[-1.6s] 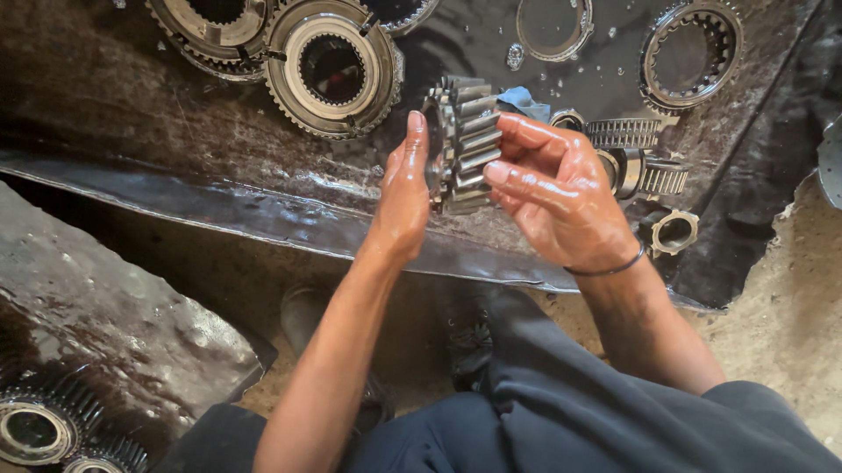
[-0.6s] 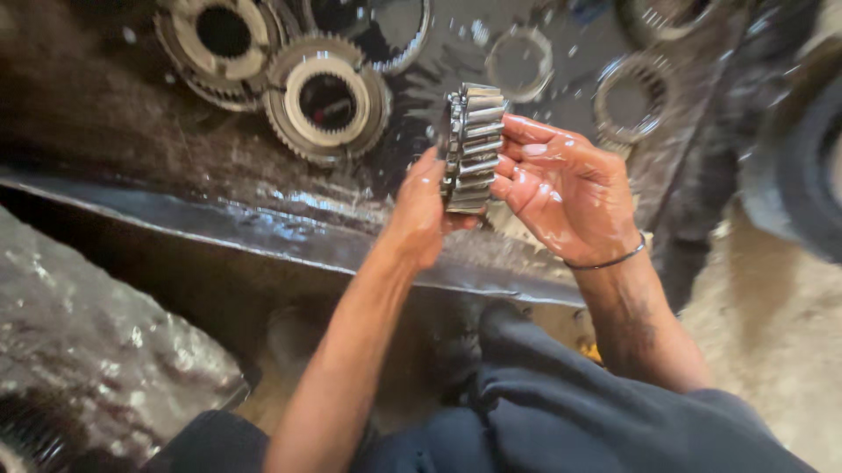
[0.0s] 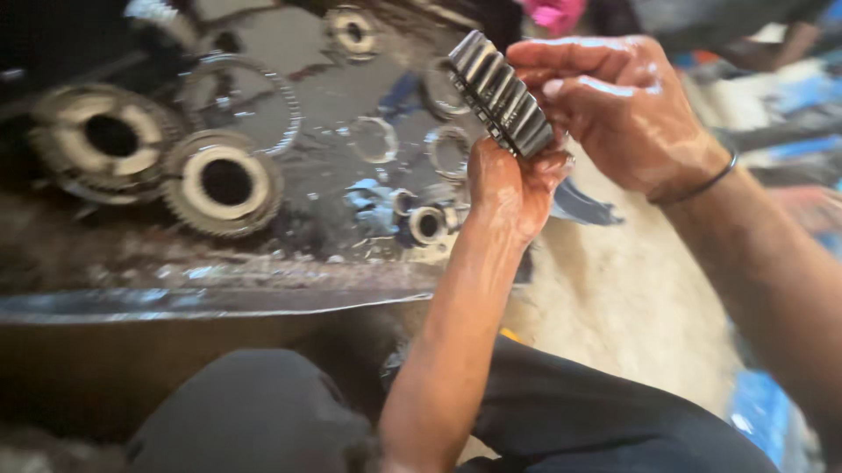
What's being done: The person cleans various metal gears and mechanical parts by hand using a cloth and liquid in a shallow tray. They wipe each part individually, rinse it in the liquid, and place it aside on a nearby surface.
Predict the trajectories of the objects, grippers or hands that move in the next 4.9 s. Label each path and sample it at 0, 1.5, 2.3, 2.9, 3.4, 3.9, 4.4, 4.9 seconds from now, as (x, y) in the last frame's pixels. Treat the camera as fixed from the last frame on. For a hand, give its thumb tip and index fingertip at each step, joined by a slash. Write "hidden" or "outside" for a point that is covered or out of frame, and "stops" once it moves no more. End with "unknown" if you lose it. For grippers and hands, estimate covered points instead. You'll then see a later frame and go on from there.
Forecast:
steel helical gear: (499, 96) (467, 114) (488, 129) (485, 126) (495, 107) (498, 104) (511, 86) (523, 77)
left hand: (511, 109)/(535, 105) (483, 115)/(515, 99) (500, 130)/(540, 128) (503, 128)/(546, 126) (513, 126)/(557, 129) (514, 128)/(550, 128) (533, 117)/(522, 119) (539, 116)/(509, 115)
right hand: (551, 88)/(515, 55) (532, 171)/(514, 91) (525, 168)/(519, 111) (527, 161)/(511, 118) (537, 146)/(532, 121) (539, 145)/(533, 116) (552, 145)/(531, 99) (556, 144)/(530, 101)

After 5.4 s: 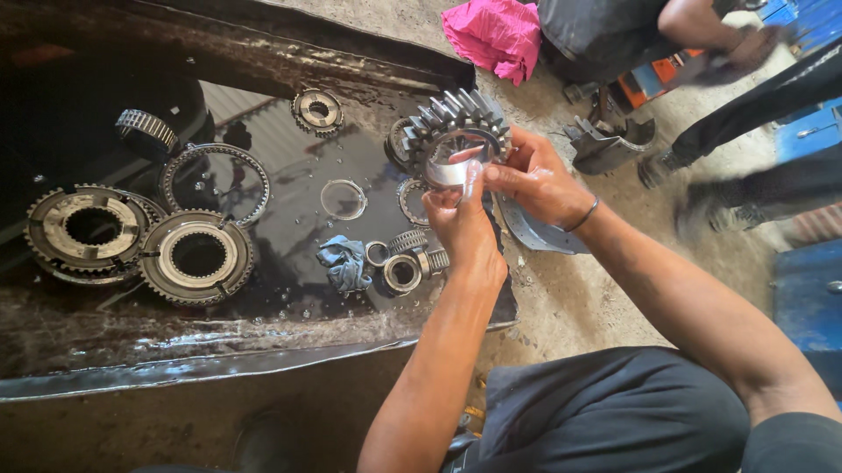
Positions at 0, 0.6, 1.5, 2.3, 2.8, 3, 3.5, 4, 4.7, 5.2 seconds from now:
steel helical gear: (457, 142) (632, 89) outside hidden hidden hidden hidden hidden hidden hidden
left hand: (474, 168)/(455, 183) (488, 178)/(492, 181) (398, 202)/(409, 209) (367, 203)/(379, 208) (368, 187)/(391, 191) (371, 186)/(398, 186) (359, 203)/(375, 207) (353, 207)/(369, 215) (361, 210)/(372, 217) (365, 208)/(376, 216)
right hand: (487, 172)/(468, 138) (545, 153)/(546, 139) (786, 188)/(778, 193) outside (620, 208)/(623, 192) (580, 252)/(583, 227) (577, 273)/(573, 253) stops

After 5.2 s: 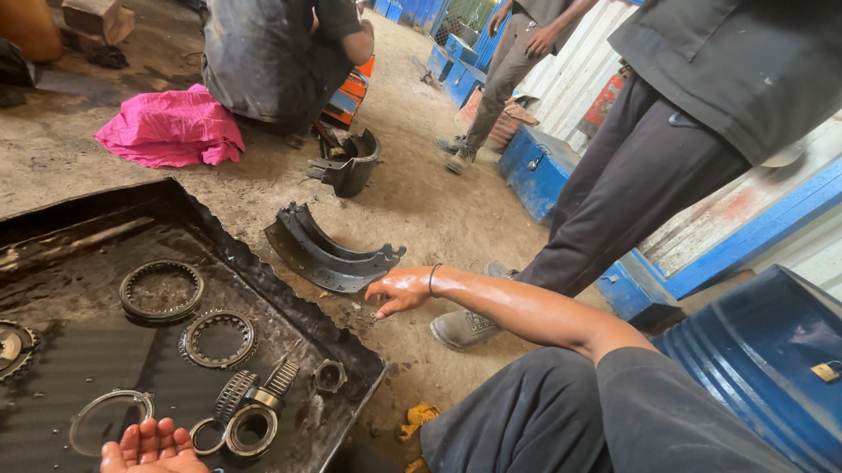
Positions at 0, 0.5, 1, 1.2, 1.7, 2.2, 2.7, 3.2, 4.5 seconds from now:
steel helical gear: hidden hidden (557, 56) (557, 56) (557, 56) (557, 56) (515, 172) (398, 228) hidden
left hand: (107, 449)/(136, 436) (106, 447)/(137, 436) (106, 452)/(137, 438) (106, 455)/(138, 439) (110, 449)/(139, 434) (132, 429)/(158, 417) (160, 416)/(184, 405) (178, 381)/(191, 373) (164, 373)/(194, 315)
right hand: (379, 318)/(368, 298) (378, 317)/(368, 299) (377, 319)/(366, 298) (376, 318)/(366, 298) (375, 315)/(366, 296) (421, 210)/(410, 194) (533, 178)/(498, 184) (461, 207)/(435, 235) (284, 318)/(291, 391)

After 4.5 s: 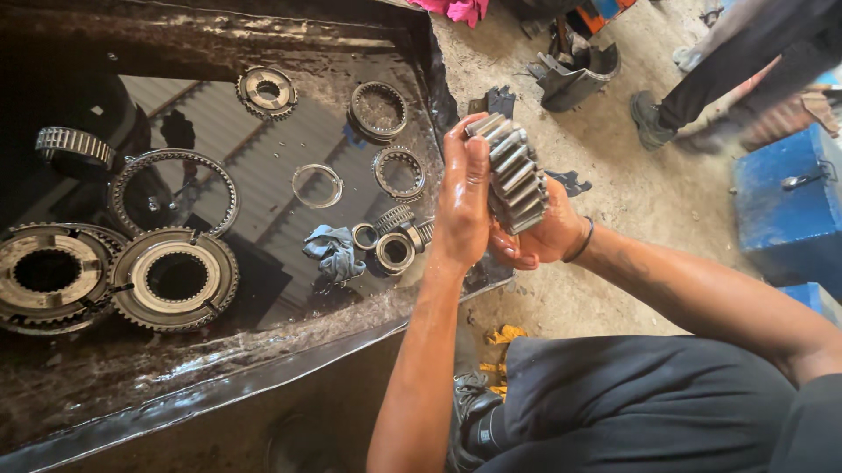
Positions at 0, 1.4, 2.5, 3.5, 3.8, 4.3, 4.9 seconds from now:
steel helical gear: (508, 173) (492, 169) (300, 218) (282, 240) (288, 236) (280, 227) (277, 231)
blue cloth rag: (333, 252) (333, 252) (333, 252) (279, 201) (281, 184) (272, 191) (281, 195)
left hand: (473, 144)/(487, 116) (418, 146)/(475, 152) (235, 203)/(293, 192) (230, 235)/(254, 227) (246, 226)/(254, 219) (266, 221)/(248, 222) (265, 219)/(252, 235)
right hand: (524, 169)/(497, 231) (504, 173)/(483, 233) (417, 240)/(430, 240) (282, 206)/(279, 208) (283, 194)/(282, 190) (267, 189)/(279, 195) (293, 206)/(292, 211)

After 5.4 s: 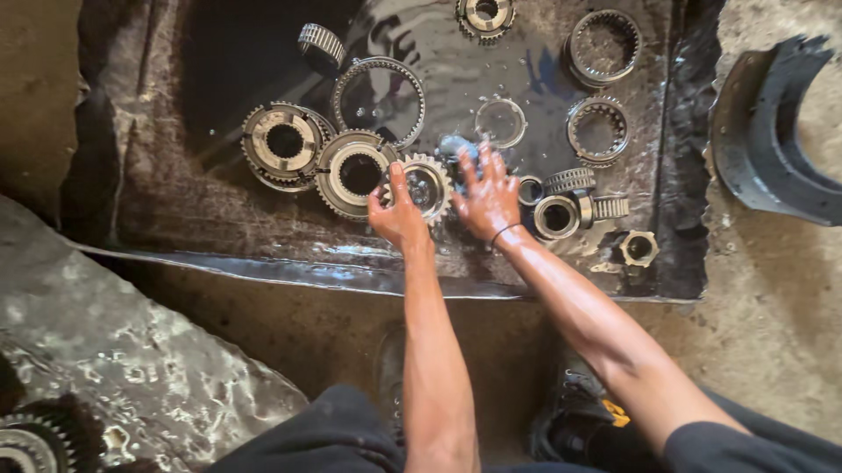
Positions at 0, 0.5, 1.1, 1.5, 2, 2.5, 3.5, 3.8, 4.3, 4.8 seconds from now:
steel helical gear: (420, 191) (423, 191) (434, 195) (448, 191) (443, 208) (449, 191) (420, 197) (431, 192) (418, 191) (434, 197)
blue cloth rag: (459, 151) (483, 175) (441, 161) (439, 142) (433, 142) hidden hidden hidden (473, 154) (430, 165)
left hand: (396, 164)/(390, 176) (384, 176)/(396, 185) (430, 182)/(425, 174) (434, 181)/(428, 172) (426, 182)/(428, 186) (398, 172)/(418, 172) (394, 179)/(419, 164) (382, 185)/(427, 168) (375, 186)/(407, 170) (404, 179)/(431, 164)
right hand: (457, 198)/(470, 162) (459, 200)/(455, 185) (450, 171)/(422, 161) (442, 145)/(435, 145) (438, 161)/(443, 164) (488, 157)/(465, 168) (440, 201)/(431, 176) (464, 164)/(462, 135) (467, 181)/(477, 153) (441, 177)/(437, 162)

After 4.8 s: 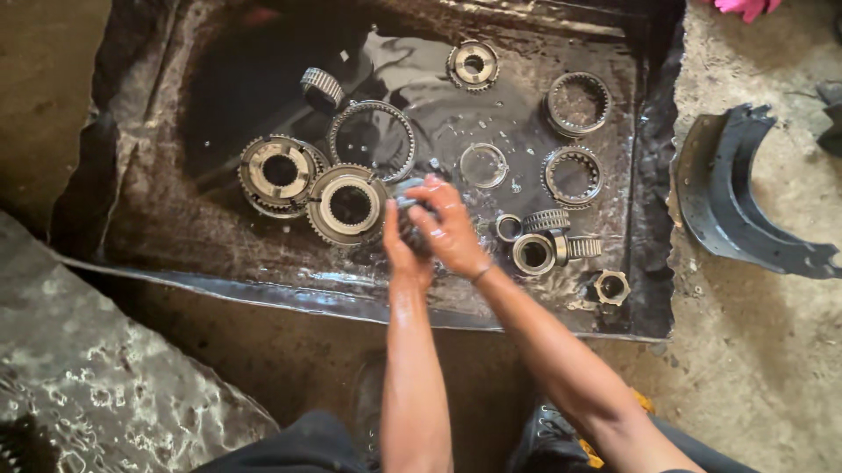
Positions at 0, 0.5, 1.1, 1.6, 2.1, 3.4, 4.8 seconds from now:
steel helical gear: (416, 226) (434, 228) (411, 225) (405, 227) (429, 218) (424, 209) (442, 230)
blue cloth rag: (413, 194) (446, 205) (453, 189) (461, 169) (434, 173) (483, 260) (483, 260)
left hand: (388, 209)/(414, 196) (402, 214)/(421, 205) (376, 210)/(393, 200) (384, 203)/(400, 198) (415, 192)/(409, 192) (374, 202)/(419, 182) (404, 208)/(466, 196)
right hand: (423, 206)/(420, 193) (456, 169)/(462, 188) (443, 221)/(447, 196) (453, 189)/(444, 171) (406, 172)/(414, 187) (475, 220)/(476, 210) (479, 229)/(468, 204)

